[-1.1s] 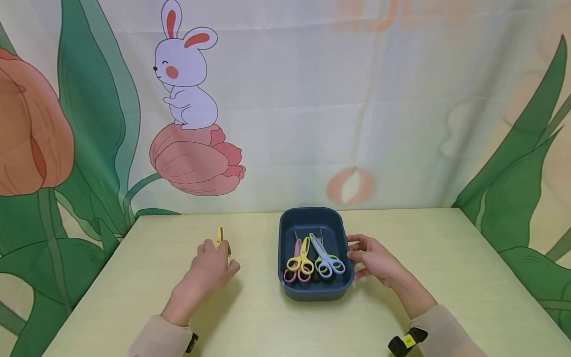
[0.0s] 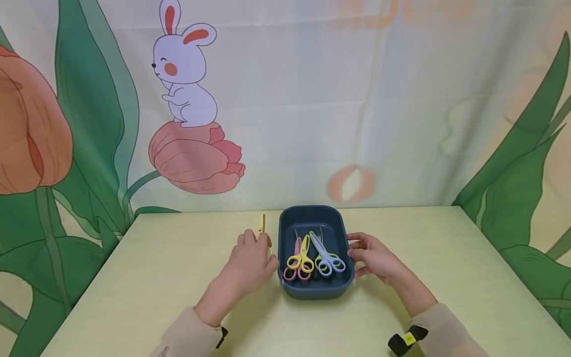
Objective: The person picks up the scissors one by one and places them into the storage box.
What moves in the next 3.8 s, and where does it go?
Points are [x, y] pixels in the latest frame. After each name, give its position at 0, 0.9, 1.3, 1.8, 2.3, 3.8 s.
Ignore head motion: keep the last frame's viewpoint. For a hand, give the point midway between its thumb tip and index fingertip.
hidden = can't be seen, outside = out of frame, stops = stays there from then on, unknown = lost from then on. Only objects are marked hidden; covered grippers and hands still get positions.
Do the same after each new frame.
yellow scissors: [261, 232] [294, 235] [301, 236] [308, 241] [326, 243] [332, 245]
left hand: [266, 244] [294, 248] [300, 247] [309, 250] [324, 250] [320, 252]

